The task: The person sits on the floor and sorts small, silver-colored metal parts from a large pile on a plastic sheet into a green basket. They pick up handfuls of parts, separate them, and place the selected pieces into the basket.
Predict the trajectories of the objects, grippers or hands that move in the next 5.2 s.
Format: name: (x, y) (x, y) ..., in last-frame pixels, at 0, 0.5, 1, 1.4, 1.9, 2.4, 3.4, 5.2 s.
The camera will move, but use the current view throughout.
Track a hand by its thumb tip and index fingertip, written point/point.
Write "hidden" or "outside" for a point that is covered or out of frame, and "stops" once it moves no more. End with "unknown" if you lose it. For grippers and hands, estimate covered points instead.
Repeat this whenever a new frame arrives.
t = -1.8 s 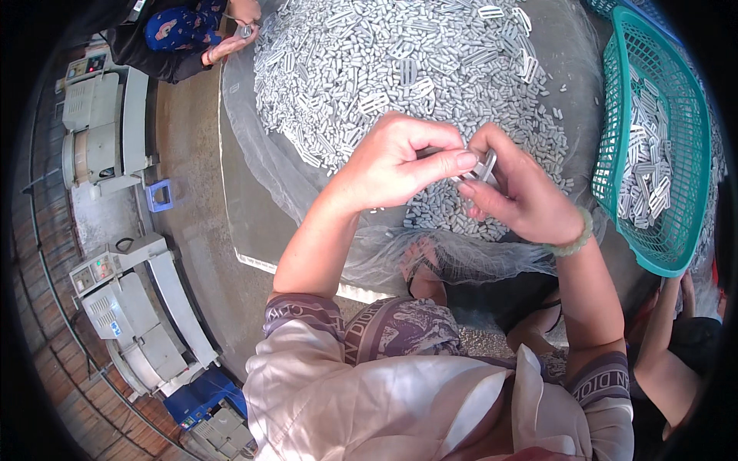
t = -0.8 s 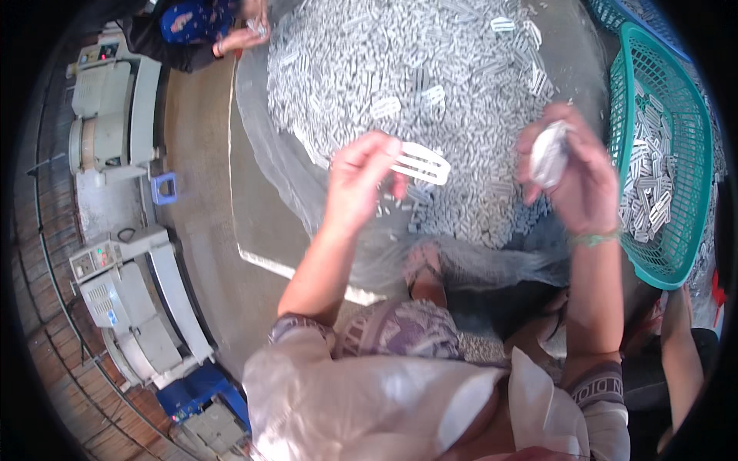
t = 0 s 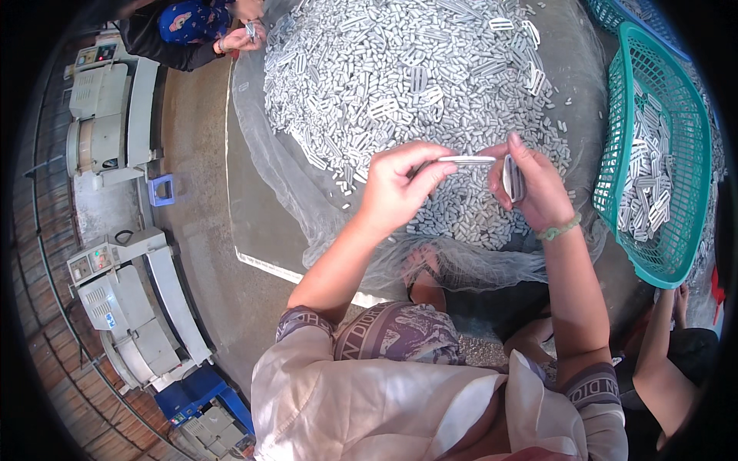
stack of silver slotted buckles: (513, 177) (518, 171) (512, 179) (480, 209) (448, 231) (415, 223) (413, 219) hidden
silver slotted buckle: (466, 159) (472, 164) (482, 171) (461, 199) (434, 217) (409, 220) hidden hidden
silver slotted buckle: hidden hidden (415, 193) (411, 200) (408, 210) (390, 209) (397, 220) hidden
left hand: (448, 167)/(451, 159) (445, 171)/(451, 151) (419, 173)/(416, 156) (413, 207)/(404, 199) (405, 211)/(402, 208) (394, 210)/(395, 211) (400, 220)/(400, 225) (418, 206)/(411, 201)
right hand: (507, 147)/(487, 157) (497, 157)/(487, 151) (490, 175)/(486, 165) (464, 206)/(464, 200) (435, 221)/(429, 222) (412, 229)/(417, 219) (413, 225)/(418, 219) unknown

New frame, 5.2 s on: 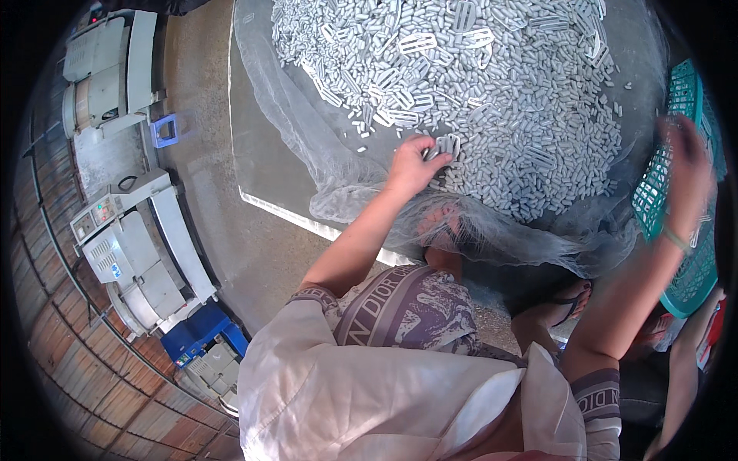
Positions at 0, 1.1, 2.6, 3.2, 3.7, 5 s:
small bunch of silver slotted buckles: (445, 148) (459, 147) (431, 168) (429, 167) (435, 165) (654, 132)
left hand: (443, 159)/(434, 152) (460, 155)/(451, 154) (422, 163)/(418, 170) (418, 162)/(417, 168) (427, 157)/(423, 165) (497, 154)/(493, 141)

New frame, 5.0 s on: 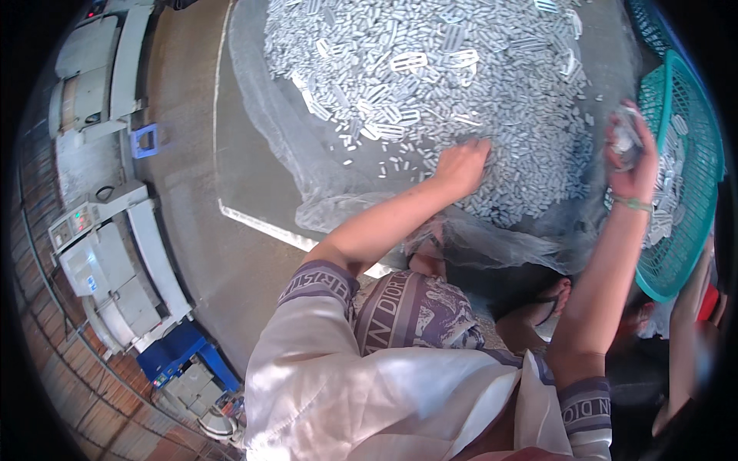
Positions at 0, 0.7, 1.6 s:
silver slotted buckle: (466, 120) (466, 120) (488, 138)
left hand: (476, 166)/(473, 153) (503, 193)/(502, 191) (483, 146)/(480, 141)
right hand: (630, 118)/(615, 102) (551, 169)/(552, 149) (518, 166)/(523, 158)

